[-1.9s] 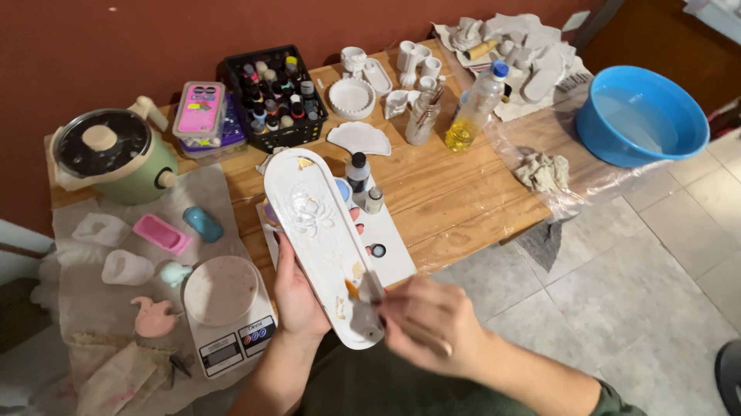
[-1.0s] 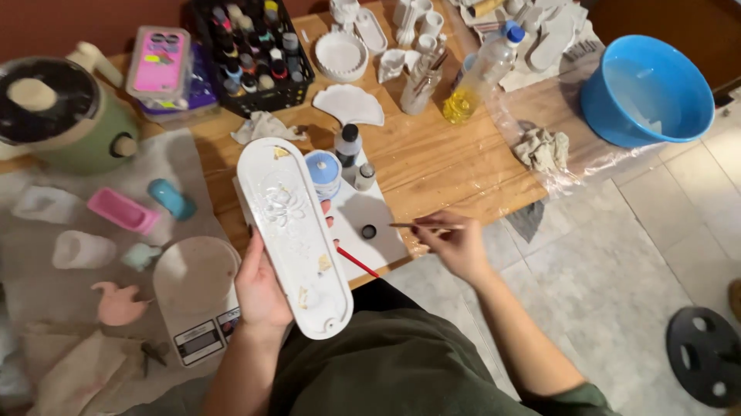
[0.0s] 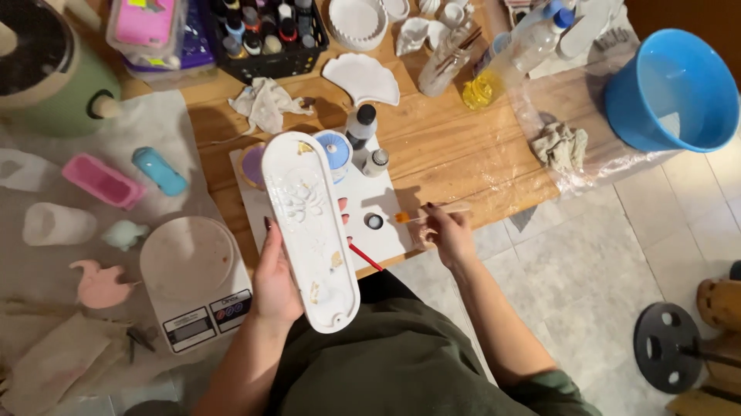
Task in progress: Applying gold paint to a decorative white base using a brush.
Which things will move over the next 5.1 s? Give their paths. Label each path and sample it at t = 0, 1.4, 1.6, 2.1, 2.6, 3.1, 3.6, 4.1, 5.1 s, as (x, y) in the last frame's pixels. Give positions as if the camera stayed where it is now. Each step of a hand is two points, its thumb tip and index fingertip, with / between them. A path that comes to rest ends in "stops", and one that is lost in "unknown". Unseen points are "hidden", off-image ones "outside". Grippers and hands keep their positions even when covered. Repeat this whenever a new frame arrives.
white oval decorative tray: (310, 231) (355, 262) (356, 260) (356, 259) (355, 256) (352, 254) (350, 259) stops
flat wooden paintbrush with orange bristles: (431, 213) (449, 293) (463, 273) (440, 286) (459, 271) (444, 283) (454, 306) (442, 315) (449, 302)
left hand: (269, 222)/(316, 196) (317, 257)/(368, 220) (317, 257)/(370, 229) (318, 258)/(370, 234) (319, 258)/(371, 236) (317, 260)/(354, 223) (304, 253)/(359, 217) (314, 260)/(363, 220) (311, 261)/(361, 220)
right hand: (430, 207)/(424, 209) (433, 277)/(435, 274) (434, 264)/(449, 257) (413, 268)/(432, 265) (430, 262)/(447, 256) (416, 275)/(429, 267) (430, 290)/(443, 288) (424, 298)/(431, 293) (427, 288)/(433, 285)

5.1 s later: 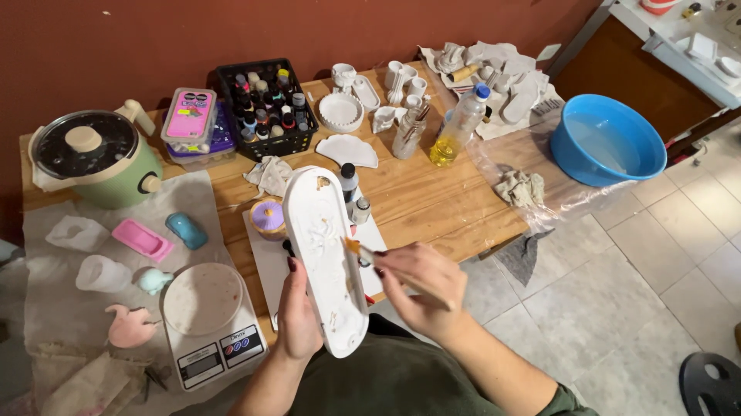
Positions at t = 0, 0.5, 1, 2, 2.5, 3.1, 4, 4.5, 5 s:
white oval decorative tray: (326, 261) (321, 260) (328, 268) (338, 276) stops
flat wooden paintbrush with orange bristles: (397, 274) (389, 297) (391, 234) (385, 241) (411, 260) (421, 247) (382, 248) (377, 258) (370, 277)
left hand: (294, 259)/(333, 232) (294, 259)/(332, 229) (286, 254)/(339, 235) (298, 268)/(346, 252) (302, 268)/(348, 248) (297, 267)/(343, 248) (299, 269)/(335, 248) (301, 271)/(340, 254) (296, 271)/(333, 258)
right hand: (380, 267)/(382, 260) (372, 285)/(371, 279) (372, 227)/(380, 220) (365, 230)/(371, 224) (390, 235)/(395, 232) (404, 228)/(407, 226) (367, 229)/(375, 223) (353, 238)/(361, 229) (353, 259)/(354, 255)

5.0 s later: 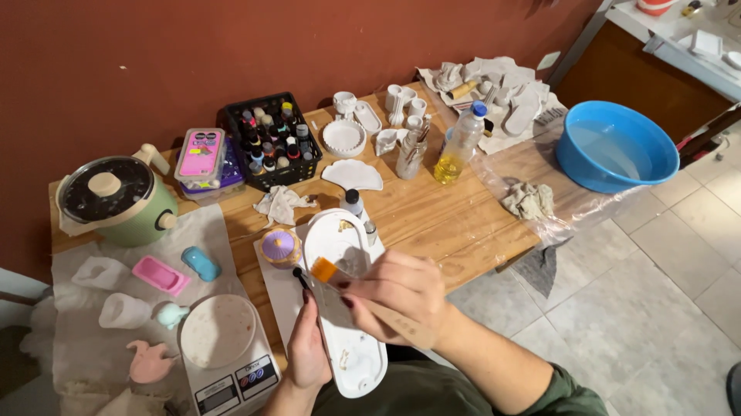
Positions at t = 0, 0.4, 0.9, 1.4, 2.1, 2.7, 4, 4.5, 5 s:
flat wooden paintbrush with orange bristles: (372, 305) (365, 263) (347, 264) (352, 271) (359, 269) (378, 279) (406, 269) (400, 306) (419, 287)
left hand: (305, 299)/(341, 284) (307, 297)/(344, 276) (304, 295)/(339, 275) (300, 293)/(346, 275) (306, 292)/(346, 274) (307, 292)/(345, 272) (306, 290)/(352, 272) (317, 286)/(351, 264) (298, 276)/(347, 257)
right hand: (355, 287)/(355, 284) (346, 255)/(346, 249) (331, 259)/(332, 253) (336, 265)/(335, 260) (344, 267)/(345, 260) (361, 271)/(362, 267) (387, 257)/(387, 250) (383, 292)/(383, 287) (399, 269)/(395, 265)

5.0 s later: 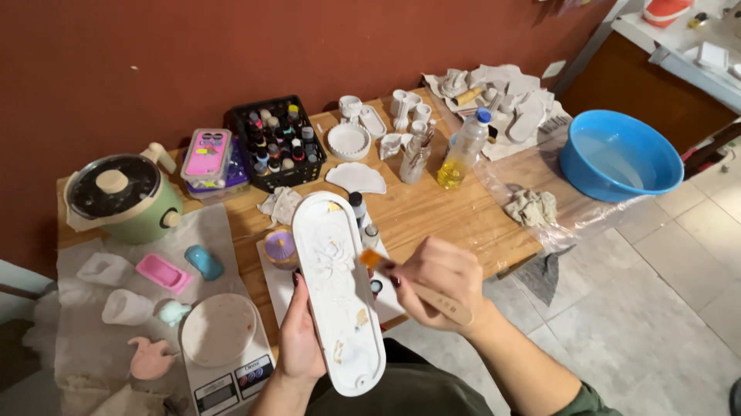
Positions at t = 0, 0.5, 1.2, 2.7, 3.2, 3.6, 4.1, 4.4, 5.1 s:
flat wooden paintbrush with orange bristles: (415, 288) (415, 312) (404, 307) (400, 308) (404, 286) (405, 282) (390, 302) (405, 301) (419, 281)
left hand: (297, 278)/(346, 260) (298, 282)/(343, 255) (314, 290)/(357, 277) (315, 292)/(357, 273) (313, 292)/(355, 272) (313, 294)/(356, 278) (314, 293)/(357, 280) (313, 293)/(357, 276) (308, 290)/(350, 265)
right hand: (396, 270)/(391, 266) (400, 297)/(401, 293) (388, 292)/(390, 284) (386, 294)/(385, 285) (395, 278)/(385, 268) (394, 279)/(380, 268) (374, 300)/(367, 290) (386, 295)/(376, 285) (406, 276)/(397, 270)

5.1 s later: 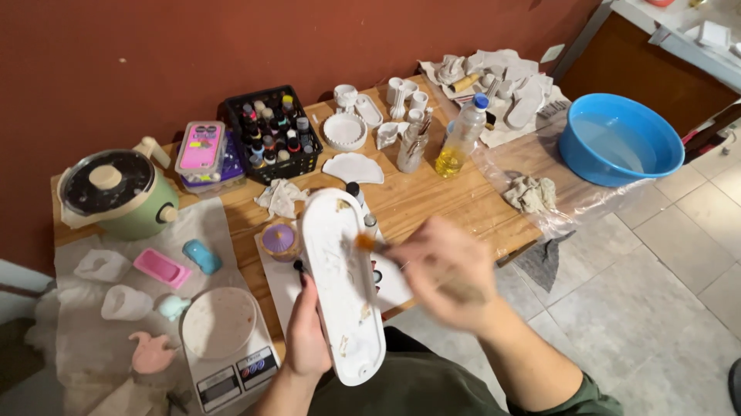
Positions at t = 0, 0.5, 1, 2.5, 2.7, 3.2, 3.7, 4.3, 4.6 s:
white oval decorative tray: (343, 287) (290, 286) (308, 278) (341, 292) (341, 293) (341, 294) stops
flat wooden paintbrush with orange bristles: (417, 268) (412, 260) (382, 275) (419, 344) (421, 344) (413, 333) (419, 346) (421, 370) (416, 370)
left hand: (305, 278)/(347, 252) (249, 279)/(286, 245) (274, 270)/(311, 246) (300, 279)/(345, 249) (300, 281)/(346, 250) (300, 281)/(343, 251) (297, 282)/(340, 251) stops
right hand: (404, 263)/(395, 256) (411, 266)/(400, 265) (379, 283)/(377, 279) (401, 339)/(404, 328) (400, 338)/(404, 327) (396, 330)/(398, 321) (398, 337)/(400, 329) (406, 361)/(409, 352) (397, 357)/(398, 350)

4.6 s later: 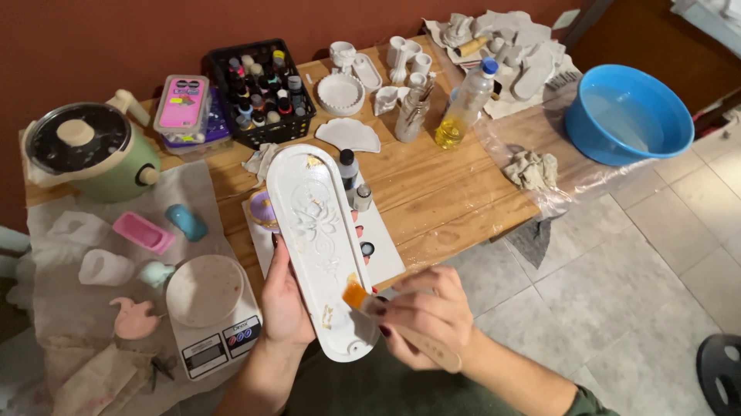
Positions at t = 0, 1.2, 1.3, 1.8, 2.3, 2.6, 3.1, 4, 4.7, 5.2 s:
white oval decorative tray: (322, 252) (323, 245) (313, 242) (305, 246) (310, 251) (313, 252) stops
flat wooden paintbrush with orange bristles: (402, 328) (391, 311) (396, 331) (415, 267) (412, 249) (406, 243) (407, 218) (427, 200) (390, 252) (401, 267)
left hand: (278, 236)/(325, 204) (287, 242)/(327, 216) (280, 240)/(322, 219) (261, 235)/(310, 203) (266, 240)/(315, 208) (270, 241)/(318, 211) (280, 250)/(323, 227) (274, 246)/(326, 218) (275, 245)/(325, 219) (275, 241)/(321, 212)
right hand: (384, 315)/(385, 308) (378, 303)/(381, 295) (386, 326)/(382, 318) (411, 274)/(406, 267) (405, 256)/(401, 249) (406, 250)/(400, 241) (408, 213)/(403, 221) (426, 190)/(421, 189) (386, 245)/(382, 233) (397, 264)/(394, 253)

